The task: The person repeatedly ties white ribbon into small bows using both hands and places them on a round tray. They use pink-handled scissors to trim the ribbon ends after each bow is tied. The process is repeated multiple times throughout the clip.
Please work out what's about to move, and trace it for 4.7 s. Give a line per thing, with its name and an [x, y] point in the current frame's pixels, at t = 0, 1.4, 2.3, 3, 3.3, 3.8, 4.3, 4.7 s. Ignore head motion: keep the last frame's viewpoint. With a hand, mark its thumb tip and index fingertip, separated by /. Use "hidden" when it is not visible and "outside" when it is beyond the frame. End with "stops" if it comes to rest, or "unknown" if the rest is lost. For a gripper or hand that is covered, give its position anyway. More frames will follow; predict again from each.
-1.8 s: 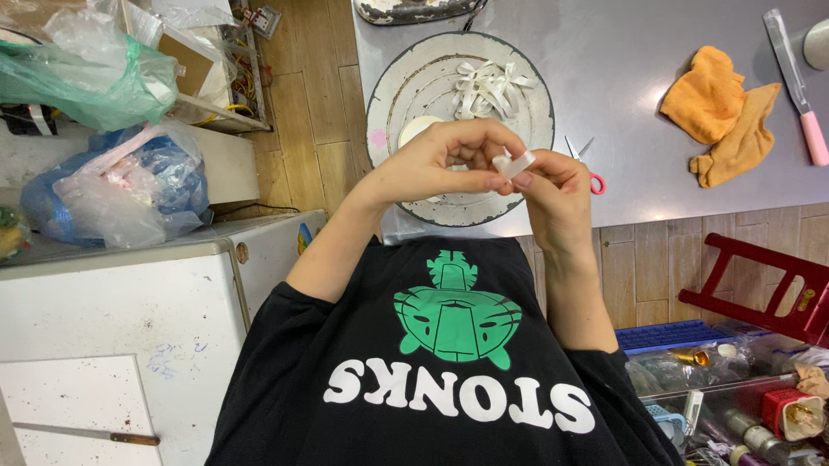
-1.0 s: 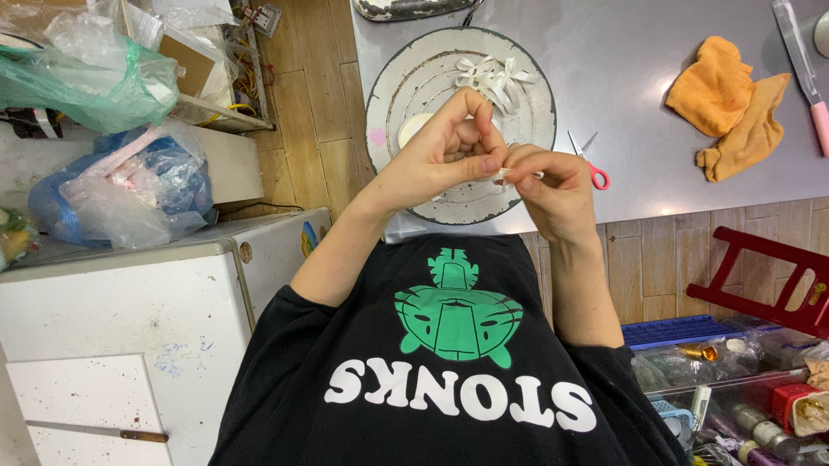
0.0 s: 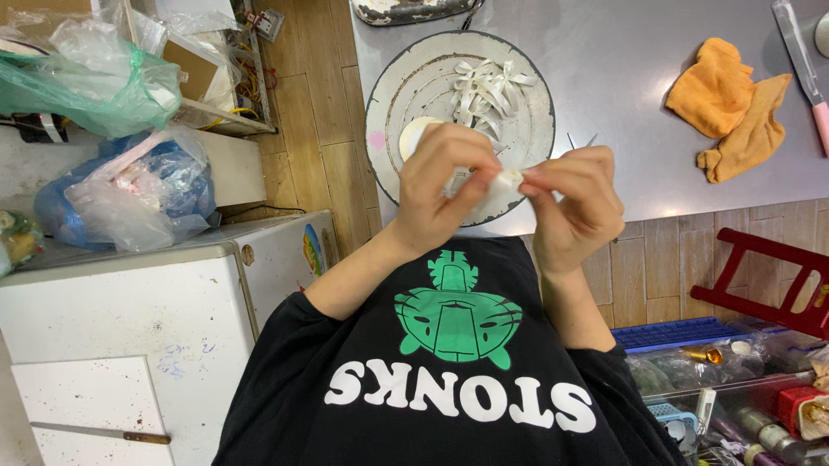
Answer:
white ribbon bow: [508, 184] [516, 165] [553, 169] [525, 170] [523, 172] [525, 183] [516, 174] [532, 172]
left hand: [490, 170]/[486, 164] [505, 171]/[492, 130] [525, 179]/[549, 141] [511, 154]/[511, 134] [514, 157]/[512, 135] [518, 179]/[515, 169] [503, 165]/[482, 176] [507, 200]/[482, 151]
right hand: [515, 179]/[533, 175] [507, 173]/[519, 160] [543, 169]/[565, 169] [579, 169]/[600, 149] [541, 176]/[543, 164] [544, 164]/[529, 139] [549, 165]/[555, 161] [561, 152]/[581, 153]

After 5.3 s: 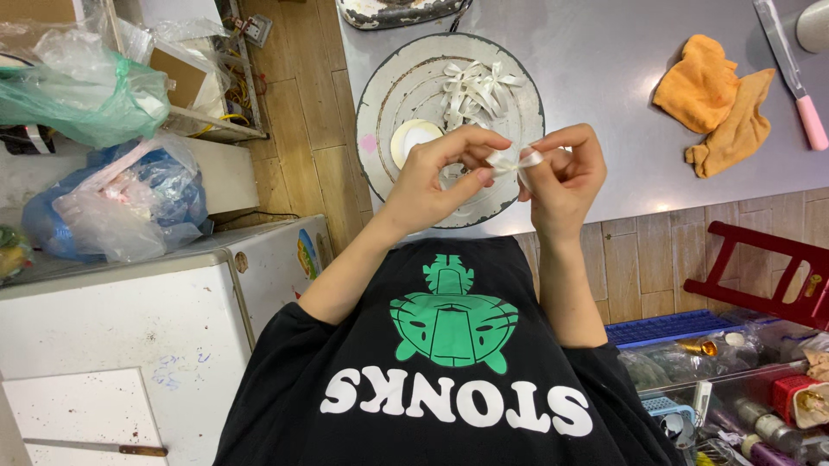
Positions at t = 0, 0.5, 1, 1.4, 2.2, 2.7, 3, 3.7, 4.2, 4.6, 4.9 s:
pink-handled scissors: [571, 149] [571, 149] [571, 149] [571, 149] [571, 149] [571, 149] [571, 149] [571, 149] [568, 167] [570, 167] [543, 192]
white ribbon bow: [514, 163] [511, 164] [503, 168] [497, 169] [490, 162] [501, 158] [500, 156] [517, 156] [474, 133] [462, 138] [462, 133]
left hand: [486, 178]/[499, 148] [494, 159]/[481, 158] [481, 161]/[464, 168] [475, 161]/[448, 171] [472, 162]/[454, 127] [486, 179]/[471, 143] [490, 177]/[475, 143] [492, 189]/[479, 162] [467, 167]/[478, 143] [463, 166]/[469, 125] [464, 164]/[472, 115]
right hand: [527, 149]/[544, 149] [527, 149]/[560, 145] [524, 162]/[556, 176] [514, 166]/[552, 180] [532, 182]/[537, 144] [509, 168]/[512, 164] [508, 167]/[515, 163] [543, 146]/[542, 130] [546, 166]/[576, 140] [562, 166]/[569, 151] [533, 206]/[525, 171]

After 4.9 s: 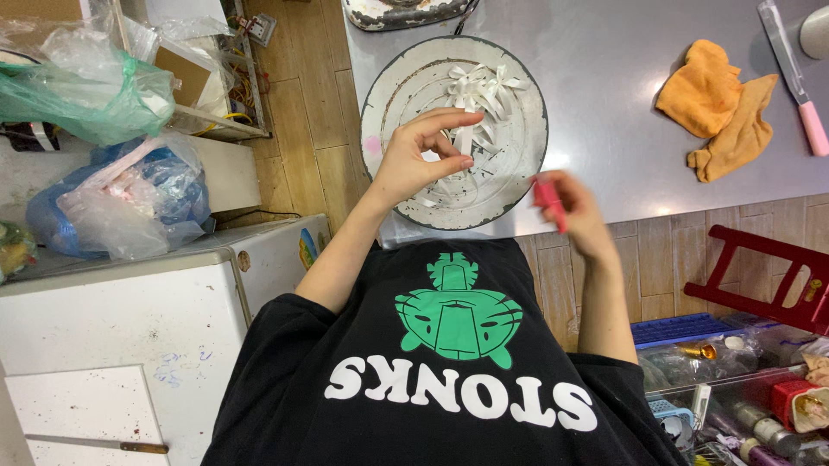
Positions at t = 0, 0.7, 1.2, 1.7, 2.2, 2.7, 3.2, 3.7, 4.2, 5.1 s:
pink-handled scissors: [547, 197] [508, 189] [523, 183] [585, 163] [568, 163] stops
white ribbon bow: [465, 136] [474, 140] [495, 145] hidden hidden hidden hidden hidden hidden hidden
white ribbon bow: hidden hidden hidden hidden hidden [441, 114] [460, 166] [490, 155] [530, 177] [516, 190]
left hand: [467, 167]/[475, 118] [483, 180]/[502, 132] [501, 185]/[527, 134] [428, 150]/[419, 118] [447, 185]/[445, 162] [420, 188]/[404, 165] [451, 171]/[436, 142] [472, 185]/[468, 149] [487, 182]/[499, 157] [485, 214]/[489, 203]
right hand: [535, 209]/[527, 174] [501, 221]/[497, 196] [510, 217]/[503, 188] [551, 168]/[586, 141] [499, 130]/[505, 120] [449, 107]/[458, 96] [470, 172]/[476, 162] [522, 188]/[520, 156] [578, 172]/[563, 179] [572, 186]/[555, 186]

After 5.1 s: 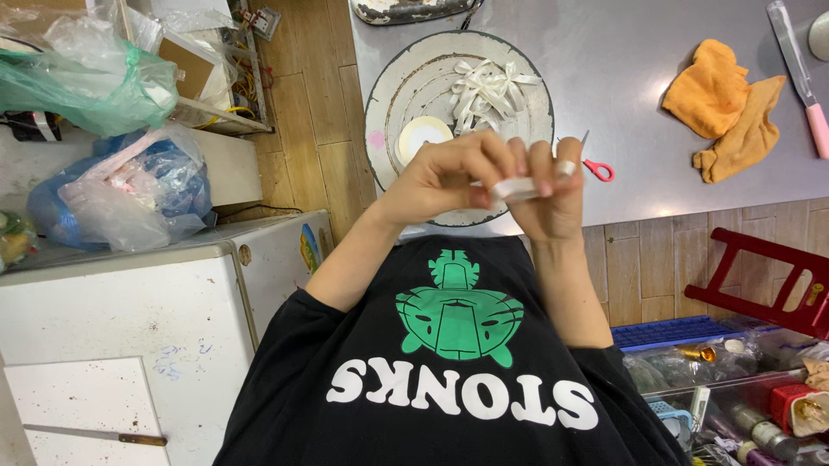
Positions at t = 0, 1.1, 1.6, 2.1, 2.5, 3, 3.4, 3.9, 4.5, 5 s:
white ribbon bow: [521, 186] [522, 176] [513, 187] [506, 191] [541, 188] [516, 167] [502, 162] [526, 182] [519, 164] [537, 123]
left hand: [490, 210]/[494, 199] [511, 200]/[525, 168] [504, 220]/[520, 184] [501, 182]/[496, 152] [523, 207]/[516, 183] [472, 154]/[473, 157] [511, 184]/[486, 130] [502, 206]/[491, 155] [504, 172]/[483, 135] [411, 120]/[394, 93]
right hand: [577, 183]/[560, 183] [528, 168]/[520, 167] [511, 193]/[509, 182] [527, 197]/[519, 193] [537, 182]/[565, 183] [560, 181]/[575, 177] [543, 180]/[563, 181] [584, 158]/[605, 144] [506, 183]/[520, 167] [680, 166]/[694, 136]

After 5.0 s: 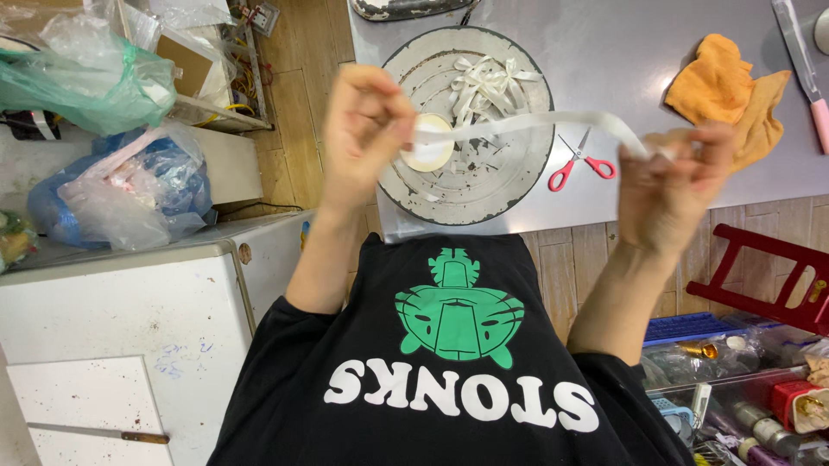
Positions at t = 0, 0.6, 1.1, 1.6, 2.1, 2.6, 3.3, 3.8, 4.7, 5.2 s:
white ribbon bow: [538, 120] [513, 199] [509, 196] [542, 192] [516, 188] [525, 178] [511, 188] [509, 185] [515, 184] [500, 173]
left hand: [410, 118]/[393, 91] [492, 192]/[484, 199] [490, 182]/[482, 186] [492, 191]/[489, 192] [491, 210]/[493, 200] [503, 200]/[511, 187] [498, 209]/[516, 177] [497, 193]/[492, 153] [509, 189]/[507, 174] [460, 165]/[454, 163]
right hand: [683, 164]/[697, 133] [540, 199]/[553, 164] [532, 205]/[524, 212] [583, 198]/[573, 209] [541, 195]/[541, 176] [536, 187]/[531, 181] [527, 193]/[507, 183] [521, 180]/[509, 179] [513, 187]/[529, 179] [556, 181]/[565, 175]

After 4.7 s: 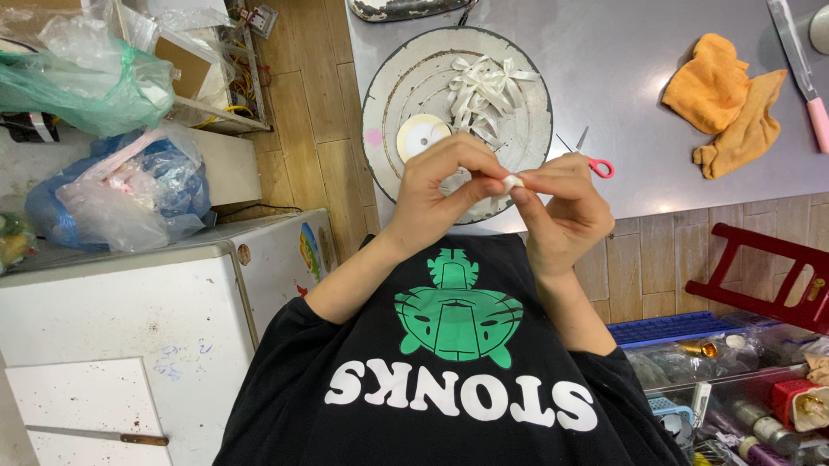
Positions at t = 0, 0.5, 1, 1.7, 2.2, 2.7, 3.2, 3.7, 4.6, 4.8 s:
white ribbon bow: [513, 183] [498, 172] [491, 174] [506, 177] [537, 169] [532, 180] [517, 191] [512, 179] stops
left hand: [507, 187]/[505, 173] [458, 164]/[452, 162] [501, 189]/[477, 130] [494, 189]/[479, 139] [499, 199]/[503, 142] [500, 179]/[524, 154] [499, 175]/[505, 161] [495, 166]/[495, 155] [494, 175]/[503, 162] [496, 171]/[499, 152]
right hand: [511, 186]/[527, 177] [554, 180]/[563, 173] [547, 174]/[561, 174] [506, 179]/[511, 173] [538, 173]/[545, 170] [532, 185]/[542, 175] [499, 198]/[524, 184] [523, 176]/[526, 165] [505, 161]/[498, 162] [518, 158]/[515, 153]

